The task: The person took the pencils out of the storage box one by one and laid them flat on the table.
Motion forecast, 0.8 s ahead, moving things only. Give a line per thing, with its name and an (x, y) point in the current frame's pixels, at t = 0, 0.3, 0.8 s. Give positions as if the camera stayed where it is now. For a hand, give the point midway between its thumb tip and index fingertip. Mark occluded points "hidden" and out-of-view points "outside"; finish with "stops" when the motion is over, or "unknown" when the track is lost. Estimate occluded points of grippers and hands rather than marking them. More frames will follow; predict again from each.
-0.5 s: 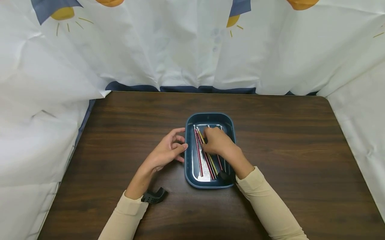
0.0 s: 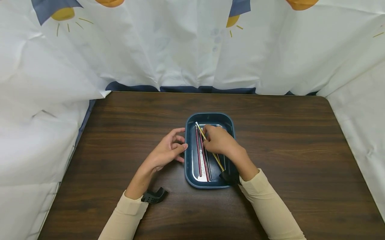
yellow pencil: (210, 147) (210, 145) (214, 140)
right hand: (196, 139) (198, 138) (204, 132)

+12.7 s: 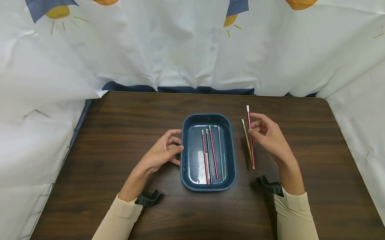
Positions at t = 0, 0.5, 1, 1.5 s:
right hand: (244, 123) (247, 123) (251, 124) (251, 126)

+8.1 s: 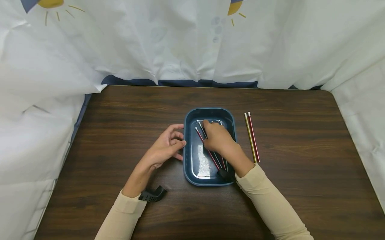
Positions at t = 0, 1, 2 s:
dark blue striped pencil: (211, 147) (212, 142) (224, 137)
right hand: (198, 134) (198, 129) (216, 122)

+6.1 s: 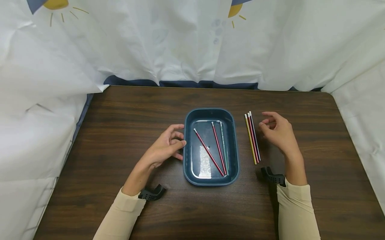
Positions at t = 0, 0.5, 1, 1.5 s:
right hand: (257, 118) (255, 118) (250, 118) (240, 116)

